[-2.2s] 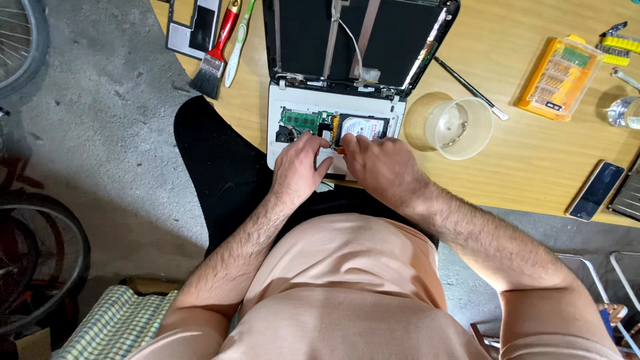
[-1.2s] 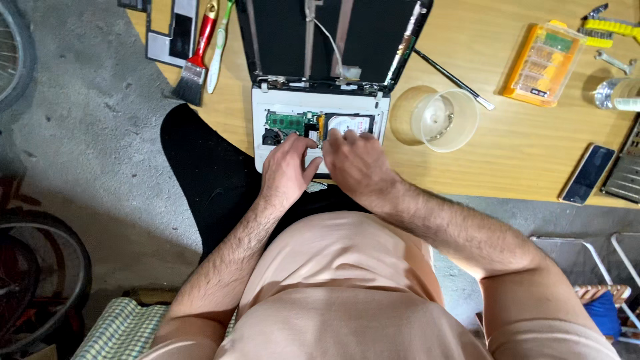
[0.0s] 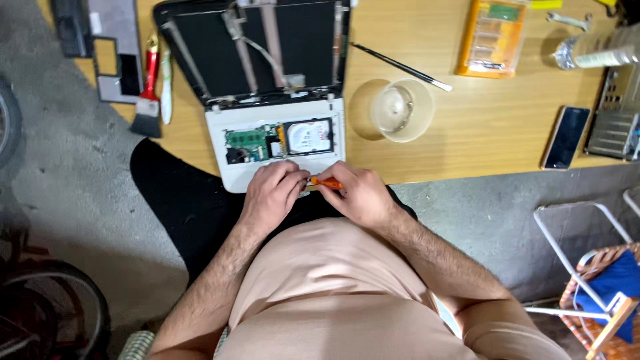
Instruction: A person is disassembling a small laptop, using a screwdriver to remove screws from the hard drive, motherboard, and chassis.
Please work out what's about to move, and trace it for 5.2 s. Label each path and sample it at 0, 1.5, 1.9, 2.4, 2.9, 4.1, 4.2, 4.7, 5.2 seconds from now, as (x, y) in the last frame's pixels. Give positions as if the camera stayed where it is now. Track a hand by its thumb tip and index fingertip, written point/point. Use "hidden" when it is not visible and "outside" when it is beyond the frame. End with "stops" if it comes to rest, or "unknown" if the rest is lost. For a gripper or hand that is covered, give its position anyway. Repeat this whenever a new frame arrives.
orange-handled screwdriver: (327, 183) (458, 137) (441, 135) (430, 134) (436, 144) (434, 135) (433, 135) (429, 134) (451, 127)
left hand: (303, 179)/(304, 174) (412, 138)/(403, 68) (409, 146)/(394, 78) (408, 147)/(396, 79) (408, 149)/(395, 82) stops
right hand: (321, 186)/(321, 179) (451, 131)/(453, 134) (431, 129)/(434, 130) (421, 126)/(424, 128) (428, 136)/(428, 138) (426, 126)/(426, 128) (424, 127)/(425, 128) (421, 126)/(420, 128) (451, 122)/(456, 124)

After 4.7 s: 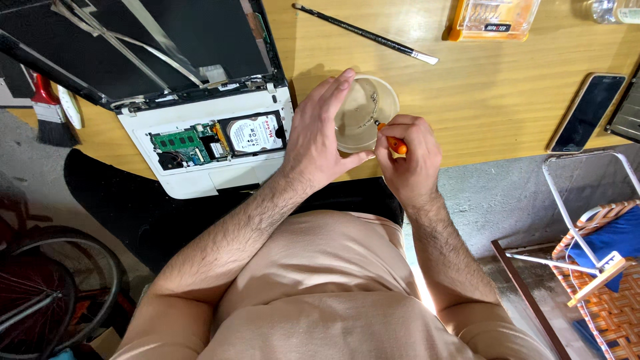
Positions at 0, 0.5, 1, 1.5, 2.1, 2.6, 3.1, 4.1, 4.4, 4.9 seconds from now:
orange-handled screwdriver: (392, 140) (424, 126) (406, 135) (424, 140) (414, 145) (380, 145) (365, 149) (395, 119) (396, 119) (409, 120)
left hand: (371, 151)/(346, 76) (372, 151)/(349, 78) (370, 132)/(364, 120) (362, 140)/(331, 105) (374, 153)/(330, 75) (371, 145)/(330, 71) (373, 144)/(332, 72) (369, 149)/(339, 71) stops
right hand: (383, 129)/(381, 134) (425, 119)/(430, 122) (402, 127)/(409, 130) (424, 132)/(430, 133) (406, 137)/(414, 140) (365, 141)/(371, 139) (354, 145)/(353, 139) (386, 112)/(387, 116) (387, 111)/(386, 115) (400, 113)/(404, 115)

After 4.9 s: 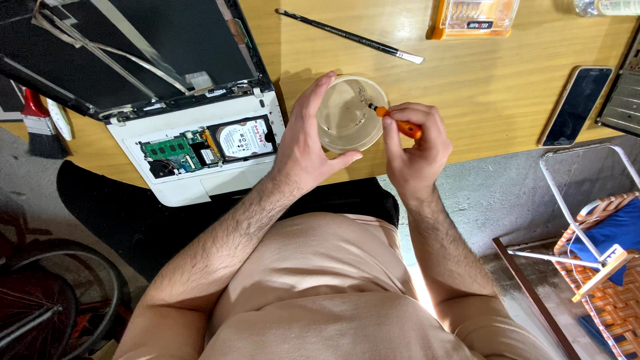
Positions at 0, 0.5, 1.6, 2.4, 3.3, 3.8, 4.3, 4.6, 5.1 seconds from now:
orange-handled screwdriver: (396, 121) (406, 124) (399, 126) (401, 129) (411, 132) (403, 130) (406, 137) stops
left hand: (358, 152)/(326, 77) (364, 129)/(358, 103) (363, 129)/(359, 123) (357, 130)/(359, 124) (354, 127)/(355, 124) (352, 127)/(353, 124) (355, 133)/(355, 131) (350, 127)/(353, 125) (348, 124)/(350, 124)
right hand: (387, 114)/(391, 116) (413, 114)/(410, 117) (406, 117)/(405, 119) (404, 124)/(407, 123) (406, 124)/(412, 124) (398, 123)/(404, 124) (405, 130)/(410, 132) stops

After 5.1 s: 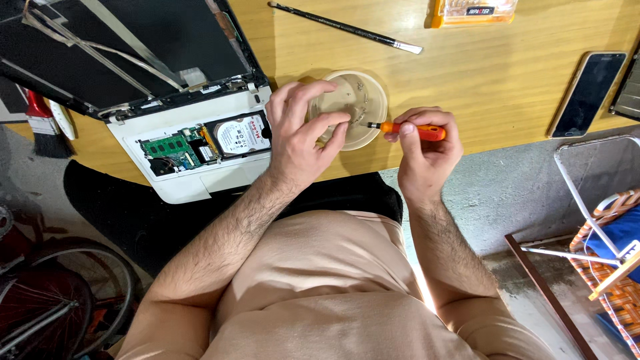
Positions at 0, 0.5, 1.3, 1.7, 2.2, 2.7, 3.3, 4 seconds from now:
orange-handled screwdriver: (405, 130) (389, 137) (396, 125) (409, 119) (419, 118) (323, 159) (217, 158) (241, 139)
left hand: (345, 118)/(346, 118) (353, 124)/(351, 103) (356, 121)/(350, 103) (368, 120)/(357, 109) (359, 124)/(351, 103) (251, 197)/(242, 201) (177, 189)/(158, 192) (179, 196)/(122, 162)
right hand: (407, 122)/(412, 124) (380, 128)/(384, 129) (393, 117)/(397, 121) (415, 111)/(423, 112) (427, 111)/(433, 110) (331, 153)/(337, 146) (206, 153)/(219, 139) (230, 135)/(244, 124)

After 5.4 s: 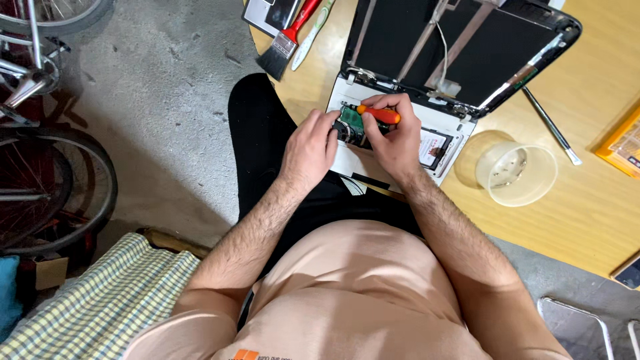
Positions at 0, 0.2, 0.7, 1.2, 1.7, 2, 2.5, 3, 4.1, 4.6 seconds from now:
orange-handled screwdriver: (378, 113) (377, 112) (378, 111) (375, 109) (362, 107) (354, 105) (340, 102) hidden hidden hidden
left hand: (333, 131)/(340, 113) (338, 132)/(340, 110) (343, 131)/(342, 105) (344, 131)/(342, 103) (346, 131)/(342, 106) (344, 131)/(334, 112) (346, 133)/(333, 113) (345, 132)/(333, 112) (345, 136)/(340, 109) (346, 139)/(341, 123)
right hand: (364, 111)/(376, 108) (364, 111)/(375, 105) (364, 112)/(375, 105) (361, 111)/(372, 102) (346, 100)/(352, 96) (342, 91)/(359, 91) (339, 105)/(356, 97) (345, 101)/(363, 94) (346, 101)/(350, 96) (345, 98)/(347, 97)

